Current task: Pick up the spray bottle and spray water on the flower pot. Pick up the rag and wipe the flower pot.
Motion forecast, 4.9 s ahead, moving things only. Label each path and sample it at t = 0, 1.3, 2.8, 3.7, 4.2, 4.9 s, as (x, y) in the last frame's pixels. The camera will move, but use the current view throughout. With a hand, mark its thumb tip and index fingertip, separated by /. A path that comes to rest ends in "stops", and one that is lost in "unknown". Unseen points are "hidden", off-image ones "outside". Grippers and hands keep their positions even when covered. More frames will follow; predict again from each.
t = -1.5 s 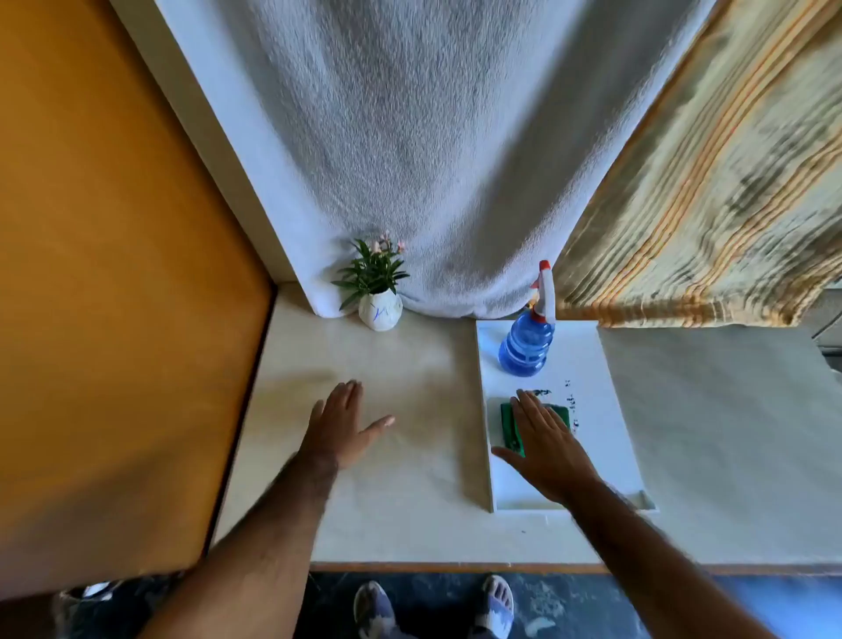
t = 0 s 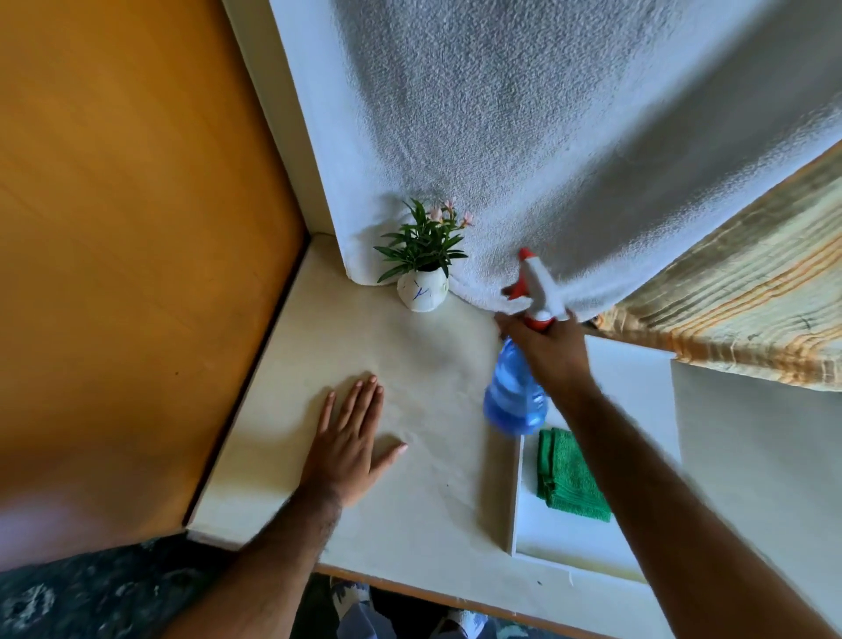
blue spray bottle: (524, 369) (463, 403) (601, 352) stops
green folded rag: (574, 474) (574, 474) (574, 474) (532, 440) (398, 308) (401, 304)
right hand: (502, 320)/(508, 311) (435, 336)/(442, 346) (607, 378)/(647, 357) (561, 463)/(534, 426) (410, 319)/(393, 303) (415, 306)/(399, 301)

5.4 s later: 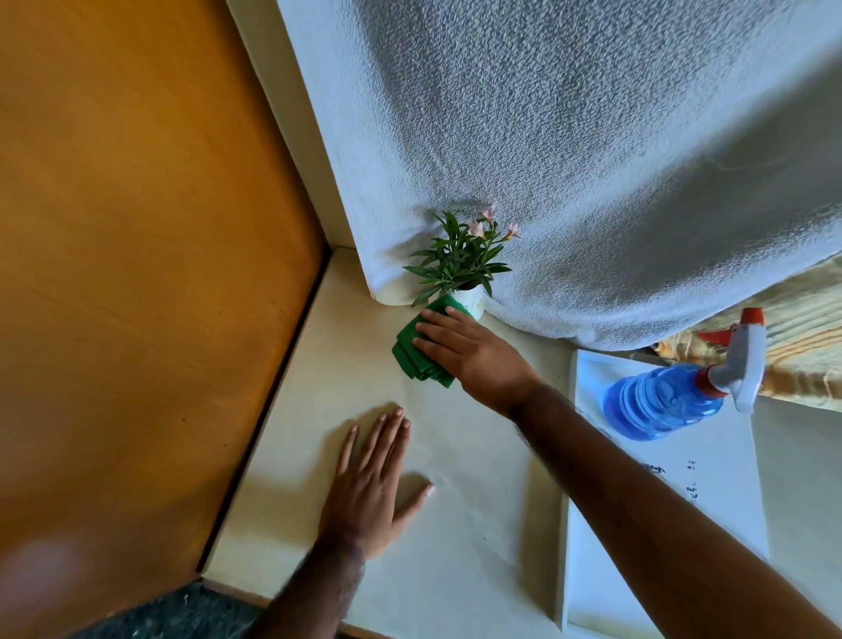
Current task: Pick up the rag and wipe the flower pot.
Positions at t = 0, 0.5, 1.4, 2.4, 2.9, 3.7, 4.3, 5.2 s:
green folded rag: (430, 341) (429, 348) (451, 344) (454, 339) (453, 339) (451, 328) (464, 365) (647, 521)
right hand: (451, 342)/(426, 339) (464, 359)/(425, 342) (484, 358)/(450, 334) (483, 350)/(452, 328) (485, 348)/(452, 326) (472, 336)/(445, 323) (494, 387)/(459, 350) (604, 557)/(643, 497)

